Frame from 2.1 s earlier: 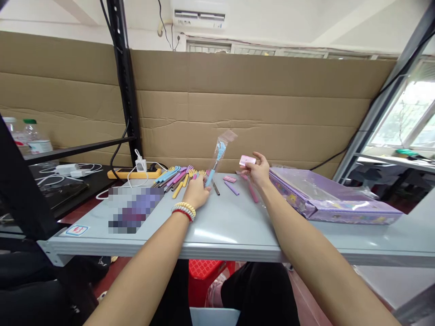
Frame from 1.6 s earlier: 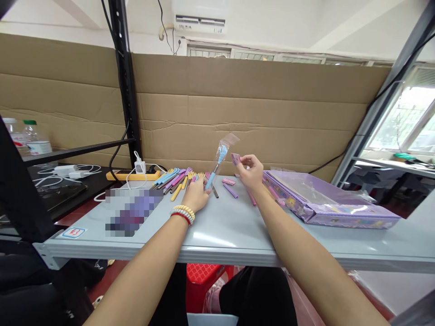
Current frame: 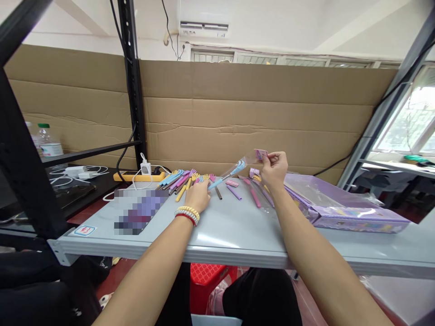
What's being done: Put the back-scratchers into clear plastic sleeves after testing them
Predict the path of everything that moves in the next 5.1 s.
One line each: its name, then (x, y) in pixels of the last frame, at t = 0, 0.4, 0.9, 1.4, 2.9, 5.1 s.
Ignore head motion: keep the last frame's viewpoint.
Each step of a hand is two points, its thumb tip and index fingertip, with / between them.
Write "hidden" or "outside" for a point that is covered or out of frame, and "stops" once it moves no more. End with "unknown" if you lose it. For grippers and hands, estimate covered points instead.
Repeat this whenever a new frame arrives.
blue back-scratcher in clear sleeve: (228, 175) (229, 175) (227, 175) (226, 174) (231, 178) (255, 189)
small pink label card: (261, 155) (265, 158) (255, 162) (252, 162) (255, 165) (251, 175)
right hand: (262, 154)/(268, 157) (265, 158)/(269, 153) (253, 164)/(262, 158) (252, 164)/(253, 162) (253, 163)/(255, 164) (249, 188)/(254, 188)

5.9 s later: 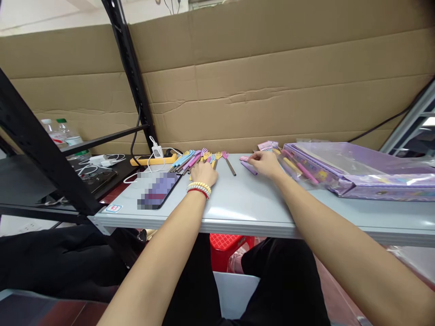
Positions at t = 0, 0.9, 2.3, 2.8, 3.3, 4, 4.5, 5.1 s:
blue telescopic back-scratcher: hidden (223, 154) (281, 146) (311, 143) (315, 151) (264, 155) (325, 159) (249, 167)
left hand: (212, 171)/(208, 169) (214, 168)/(211, 164) (211, 156)/(212, 156) (204, 154)/(208, 153) (214, 157)/(216, 156) (220, 160)/(219, 162) (216, 160)/(218, 161) (241, 170)/(237, 172)
right hand: (250, 160)/(249, 163) (242, 160)/(243, 161) (332, 140)/(329, 141) (430, 131)/(412, 138) outside (312, 141)/(318, 152) unknown

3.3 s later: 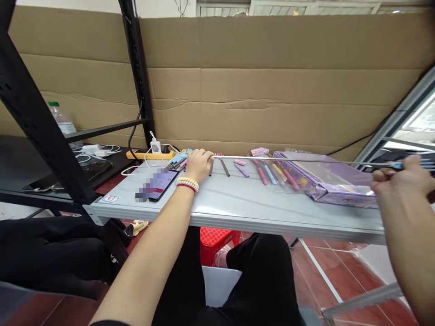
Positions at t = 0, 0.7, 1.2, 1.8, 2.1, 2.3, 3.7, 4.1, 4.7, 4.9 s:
blue telescopic back-scratcher: (299, 160) (256, 159) (306, 168) (243, 169) (242, 170) (240, 170) (276, 148) (223, 148) (239, 158) (238, 158)
left hand: (211, 157)/(213, 157) (217, 160)/(215, 163) (213, 160)/(214, 161) (235, 171)/(231, 173) (236, 169)/(231, 170) (235, 169)/(230, 169) (232, 164)/(225, 167) (220, 154)/(217, 160) (227, 165)/(223, 169) (228, 165)/(224, 169)
right hand: (405, 158)/(401, 165) (297, 151)/(301, 161) unknown

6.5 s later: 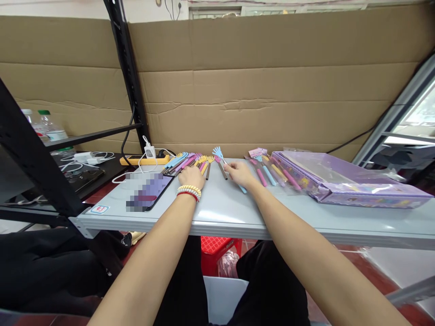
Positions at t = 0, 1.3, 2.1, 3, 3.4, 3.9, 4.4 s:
left hand: (201, 176)/(194, 172) (205, 160)/(197, 171) (206, 161)/(198, 172) (194, 168)/(193, 170) stops
right hand: (223, 166)/(226, 174) (218, 179)/(222, 178) (219, 178)/(223, 178) (222, 175)/(225, 177) (222, 176)/(224, 177) (225, 170)/(225, 177) (227, 165)/(225, 172)

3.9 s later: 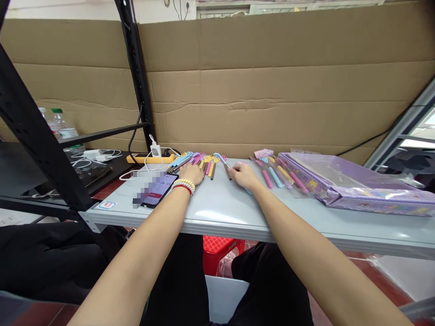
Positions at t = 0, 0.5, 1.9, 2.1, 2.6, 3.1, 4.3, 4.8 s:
blue telescopic back-scratcher: (230, 169) (234, 170) (235, 157) (223, 153) (224, 156) (218, 154) (211, 145) (226, 159)
clear plastic sleeve: hidden hidden hidden hidden (338, 179) (325, 152) (246, 161) (252, 154)
left hand: (201, 168)/(197, 170) (201, 168)/(196, 169) (219, 168)/(217, 173) (210, 163)/(209, 165) (211, 164)/(209, 166) (208, 161)/(205, 164) (202, 158)/(203, 156) (212, 167)/(213, 166)
right hand: (230, 170)/(230, 177) (232, 165)/(230, 173) (227, 164)/(228, 165) (238, 164)/(235, 164) (327, 179)/(332, 182) (337, 150)/(340, 150) (237, 166)/(244, 162) (248, 153)/(248, 152)

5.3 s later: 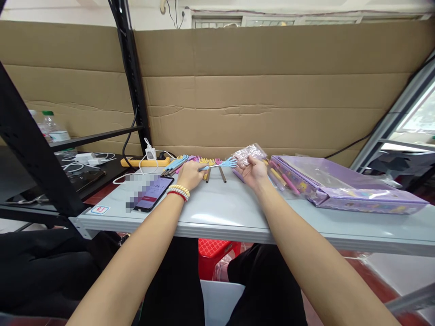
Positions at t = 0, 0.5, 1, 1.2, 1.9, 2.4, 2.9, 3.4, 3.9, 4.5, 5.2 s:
blue telescopic back-scratcher: (217, 166) (218, 165) (222, 165) (226, 162) (237, 162) (239, 155) (239, 154) (236, 151) (232, 151) (221, 151) (210, 156)
clear plastic sleeve: (248, 155) (245, 156) (242, 156) (242, 156) (253, 152) (254, 140) (247, 143) (242, 140) (236, 145) (222, 147) (208, 152)
left hand: (205, 170)/(209, 166) (207, 170)/(209, 170) (216, 171)/(218, 168) (214, 171)/(221, 171) (216, 181)/(215, 184) (220, 181)/(215, 157) (220, 179)/(219, 165) (222, 181)/(220, 169) (220, 177)/(217, 177) (218, 178)/(213, 185) (214, 159)/(209, 168)
right hand: (246, 156)/(245, 156) (243, 156)/(241, 158) (233, 154)/(232, 159) (228, 158)/(227, 162) (239, 151)/(240, 154) (223, 164)/(221, 165) (223, 167)/(223, 171) (220, 171)/(220, 175) (217, 177)/(217, 178) (217, 178)/(217, 180) (216, 190)/(218, 192)

